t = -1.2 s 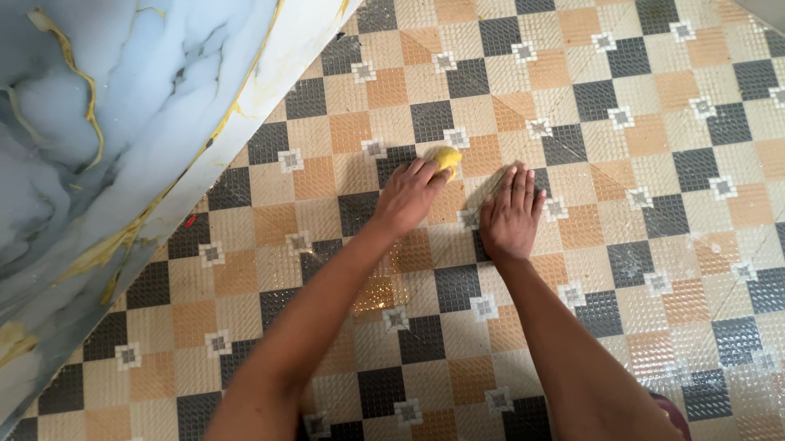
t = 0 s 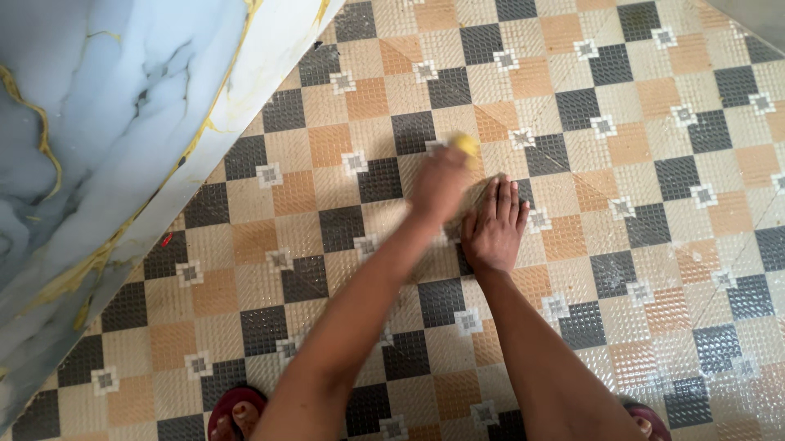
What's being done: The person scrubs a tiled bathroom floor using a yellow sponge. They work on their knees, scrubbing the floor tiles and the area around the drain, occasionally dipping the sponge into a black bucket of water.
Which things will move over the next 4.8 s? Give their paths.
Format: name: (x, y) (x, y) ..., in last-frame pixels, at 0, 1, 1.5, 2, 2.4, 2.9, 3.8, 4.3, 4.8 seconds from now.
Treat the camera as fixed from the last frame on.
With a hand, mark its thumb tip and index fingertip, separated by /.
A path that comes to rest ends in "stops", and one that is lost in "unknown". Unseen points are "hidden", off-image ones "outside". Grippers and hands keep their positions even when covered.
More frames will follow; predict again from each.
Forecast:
yellow sponge: (464, 149) (383, 125) (458, 174) (418, 127) (473, 122) (477, 120) (477, 127) (505, 110) (456, 205)
left hand: (456, 158)/(456, 150) (381, 145)/(375, 144) (449, 194)/(455, 182) (420, 156)/(421, 138) (469, 150)/(480, 130) (470, 147)/(480, 124) (466, 159)/(476, 135) (494, 123)/(496, 117) (452, 221)/(459, 207)
right hand: (472, 207)/(497, 177) (477, 207)/(498, 177) (478, 205)/(500, 176) (478, 203)/(499, 175) (478, 196)/(496, 168) (478, 193)/(496, 164) (482, 180)/(498, 150) (500, 176)/(513, 142) (483, 192)/(486, 168)

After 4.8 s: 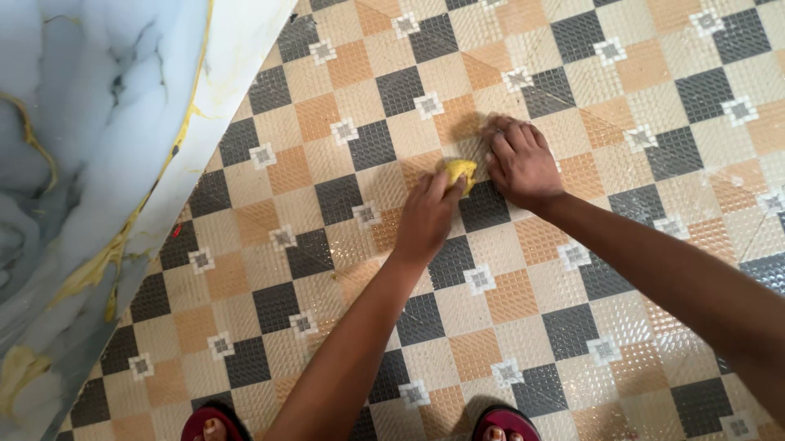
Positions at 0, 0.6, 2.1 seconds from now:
yellow sponge: (460, 174) (291, 123) (275, 51)
left hand: (457, 191)/(463, 175) (303, 147)/(294, 125) (287, 76)/(279, 77)
right hand: (489, 156)/(489, 129) (440, 163)/(447, 137) (442, 173)/(461, 144)

